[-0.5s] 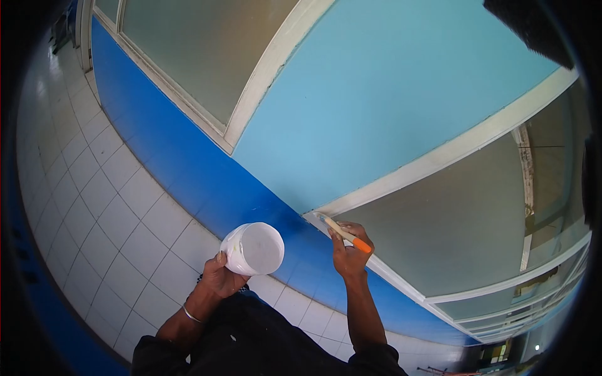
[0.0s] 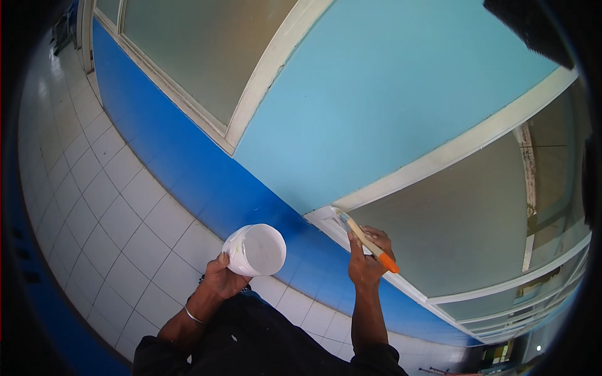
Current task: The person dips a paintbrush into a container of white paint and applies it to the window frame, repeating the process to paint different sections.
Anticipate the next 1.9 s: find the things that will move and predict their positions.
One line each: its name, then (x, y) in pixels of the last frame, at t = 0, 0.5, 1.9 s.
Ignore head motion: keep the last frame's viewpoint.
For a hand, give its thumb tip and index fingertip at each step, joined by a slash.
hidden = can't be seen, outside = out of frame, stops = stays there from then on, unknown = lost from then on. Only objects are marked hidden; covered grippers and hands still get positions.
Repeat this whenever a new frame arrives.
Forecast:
paintbrush with orange-tipped wooden handle: (367, 243) (347, 236) (381, 229)
right hand: (349, 233)/(363, 235) (335, 231)/(345, 231) (366, 222)/(381, 222)

